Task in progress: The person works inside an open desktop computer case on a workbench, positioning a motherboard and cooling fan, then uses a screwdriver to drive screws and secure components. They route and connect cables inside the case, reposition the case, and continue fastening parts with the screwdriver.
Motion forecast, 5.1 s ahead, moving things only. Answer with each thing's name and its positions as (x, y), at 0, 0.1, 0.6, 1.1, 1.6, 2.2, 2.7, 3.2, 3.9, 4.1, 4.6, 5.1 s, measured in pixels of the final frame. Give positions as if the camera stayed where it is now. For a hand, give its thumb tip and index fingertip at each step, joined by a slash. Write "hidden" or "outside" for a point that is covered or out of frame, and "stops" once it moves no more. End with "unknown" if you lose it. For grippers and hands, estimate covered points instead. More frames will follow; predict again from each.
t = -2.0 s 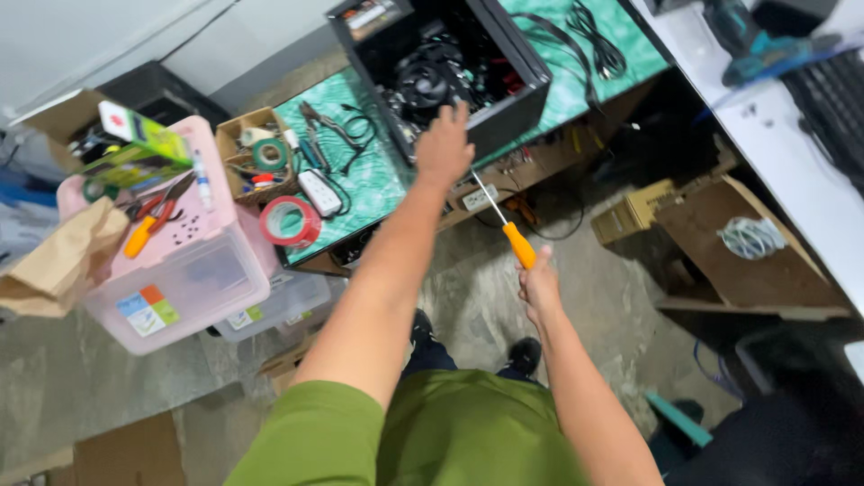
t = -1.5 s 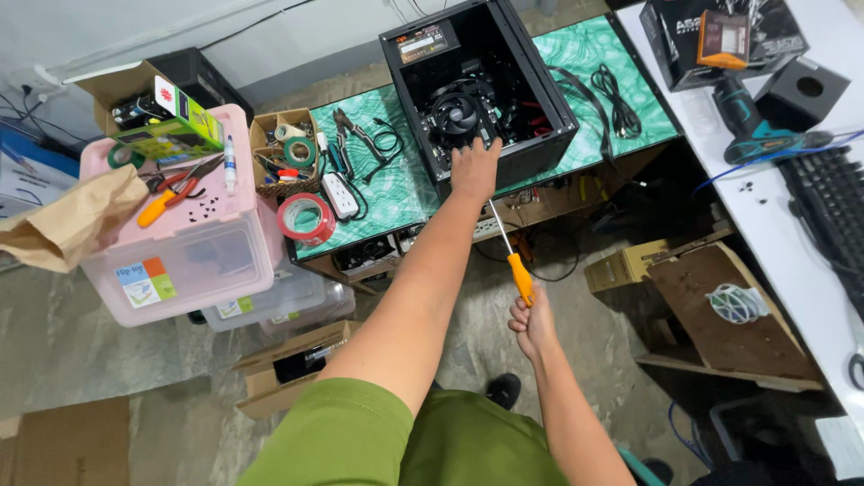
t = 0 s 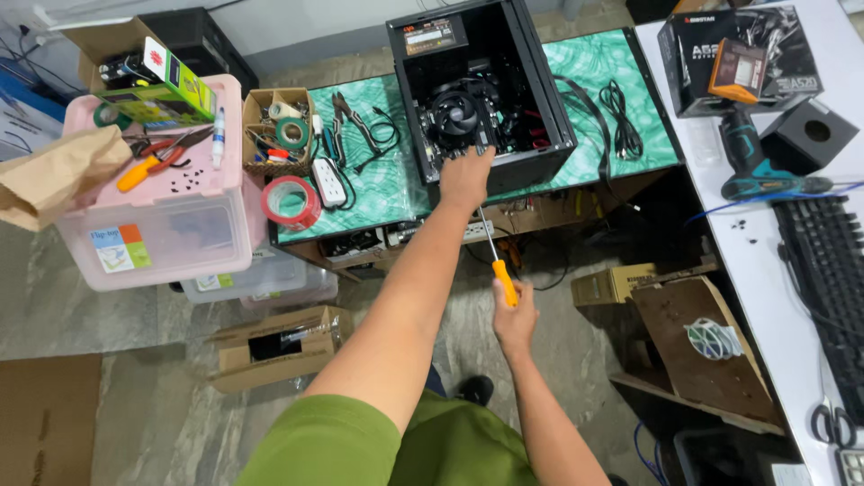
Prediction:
orange-handled screwdriver: (497, 263) (496, 261) (485, 261) (488, 264) (492, 263) (473, 90) (358, 149) (354, 146) (348, 142) stops
black computer case: (479, 94) (479, 92) (480, 95) (478, 98) (480, 99) (492, 94) (492, 94) (492, 94) (495, 101) (493, 102) (502, 97) (522, 107)
red SATA cable: (536, 131) (536, 131) (536, 131) (536, 131) (536, 131) (536, 131) (536, 131) (536, 131) (533, 127) (533, 125) (531, 122) (553, 143)
left hand: (474, 181)/(490, 151) (476, 179)/(489, 153) (476, 180)/(486, 156) (474, 182)/(485, 156) (478, 174)/(484, 161) (495, 106)/(511, 119) (358, 111)/(338, 86) (366, 160)/(352, 132) (413, 75)/(398, 53) (420, 66)/(386, 32) (434, 101)/(400, 64) (440, 99)/(407, 72)
right hand: (501, 279)/(504, 288) (507, 273)/(490, 284) (506, 273)/(483, 284) (486, 280)/(485, 280) (486, 271)/(490, 270) (479, 134)/(478, 129) (511, 117)/(510, 107) (528, 98)/(520, 97) (528, 120)/(533, 112) (522, 117)/(524, 113) (528, 113)/(521, 110) (549, 153)/(549, 160)

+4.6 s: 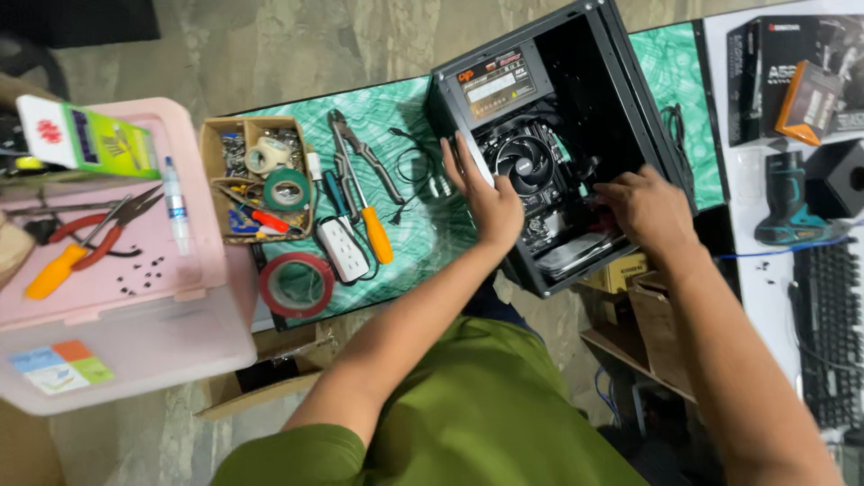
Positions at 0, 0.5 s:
right hand: (606, 197)/(595, 187) (605, 217)/(600, 220)

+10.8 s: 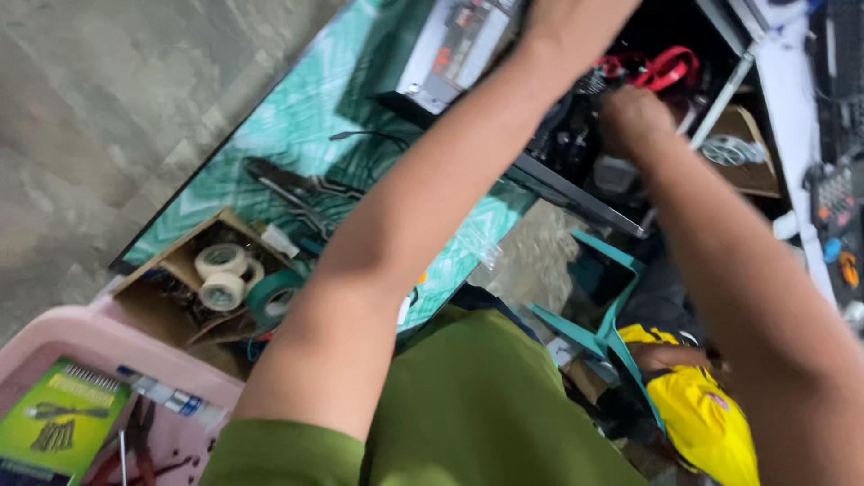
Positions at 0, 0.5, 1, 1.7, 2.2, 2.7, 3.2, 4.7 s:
black computer case: hidden hidden hidden (557, 34) outside (633, 18) (761, 82) (730, 117)
flat black power cables: hidden hidden hidden hidden hidden outside outside (692, 114)
red SATA cable: (655, 68) (652, 60) (670, 63) (824, 112) (824, 112) (824, 112) hidden hidden
right hand: (610, 123)/(605, 110) (602, 117)/(607, 108) (593, 119)/(588, 112) outside outside (641, 140)/(688, 103) (724, 80)/outside (643, 140)/(629, 133)

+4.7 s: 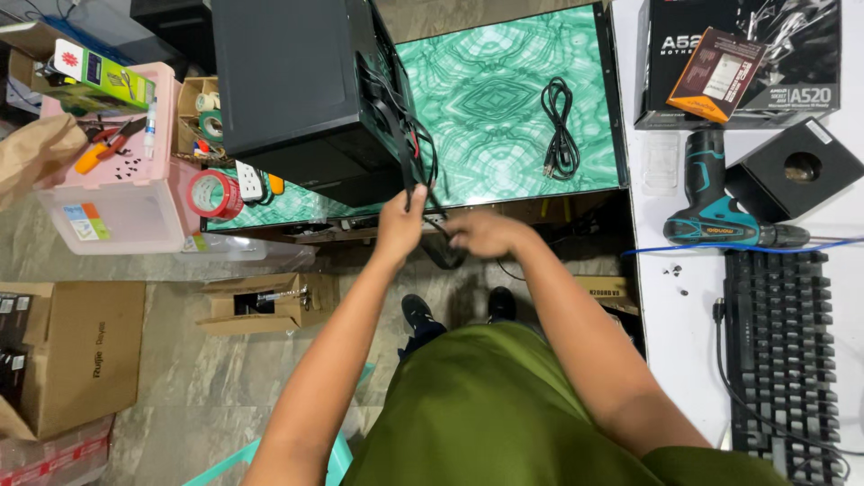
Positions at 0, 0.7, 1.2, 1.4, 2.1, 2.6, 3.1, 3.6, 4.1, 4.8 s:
flat black power cables: (416, 182) (413, 170) (415, 168) (416, 170) (407, 178) (421, 170) (434, 172) (459, 191) (492, 169) (501, 207)
thin black cable: (429, 151) (431, 158) (445, 117) (444, 162) (444, 154) (439, 147) (453, 148) stops
left hand: (422, 188)/(428, 188) (421, 193)/(419, 192) (435, 186)/(422, 193) (435, 185)/(425, 193) (411, 206)/(413, 218) (434, 212)/(430, 198) (405, 226)/(411, 215) (407, 228)/(414, 217) (416, 234)/(413, 219) (499, 199)/(503, 201)
right hand: (447, 239)/(454, 237) (437, 185)/(433, 185) (458, 136)/(470, 117) (455, 171)/(465, 172) (447, 194)/(450, 197) (434, 206)/(432, 202) (449, 206)/(454, 198) (513, 252)/(522, 243) (534, 185)/(524, 172) (527, 219)/(523, 197)

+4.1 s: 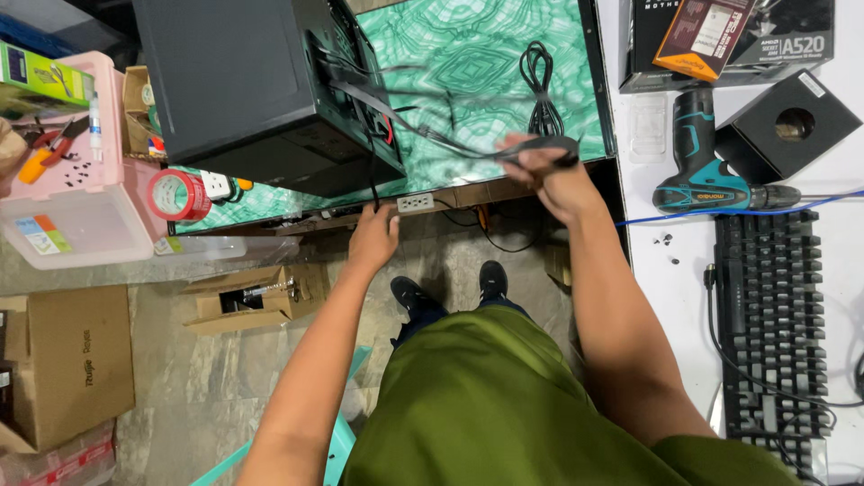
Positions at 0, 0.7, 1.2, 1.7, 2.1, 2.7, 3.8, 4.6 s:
black computer case: (259, 88) (259, 88) (259, 88) (259, 88) (259, 88) (259, 88) (263, 69) (249, 21)
flat black power cables: (473, 149) (483, 187) (465, 195) (462, 178) (441, 157) (435, 168) (452, 155) hidden
left hand: (399, 220)/(394, 203) (482, 175)/(487, 177) (473, 157)/(479, 160) (462, 164)/(453, 161) (408, 181)/(409, 175) (385, 214)/(388, 191) (305, 230)/(327, 216) (378, 135)/(391, 122)
right hand: (518, 161)/(506, 147) (513, 196)/(507, 173) (491, 204)/(481, 230) (469, 178)/(468, 163) (435, 137)/(436, 137) (421, 144)/(416, 140) (394, 131)/(396, 127) (391, 109)/(402, 94)

